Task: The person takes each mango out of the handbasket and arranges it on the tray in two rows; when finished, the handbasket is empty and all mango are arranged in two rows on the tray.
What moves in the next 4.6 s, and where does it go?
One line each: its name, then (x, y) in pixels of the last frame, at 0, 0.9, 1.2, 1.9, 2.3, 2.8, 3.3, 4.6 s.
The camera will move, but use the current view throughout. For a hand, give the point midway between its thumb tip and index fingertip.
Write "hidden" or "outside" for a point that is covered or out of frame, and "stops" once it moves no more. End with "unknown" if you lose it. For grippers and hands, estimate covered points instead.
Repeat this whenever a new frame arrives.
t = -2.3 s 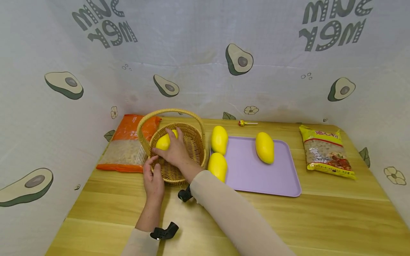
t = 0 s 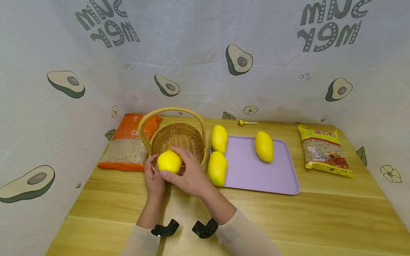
yellow mango: (169, 163) (224, 162) (242, 159) (271, 151) (283, 147) (277, 156) (258, 172) (263, 173)
right hand: (172, 161) (238, 153) (252, 154) (284, 145) (279, 148) (282, 147) (265, 167) (269, 166)

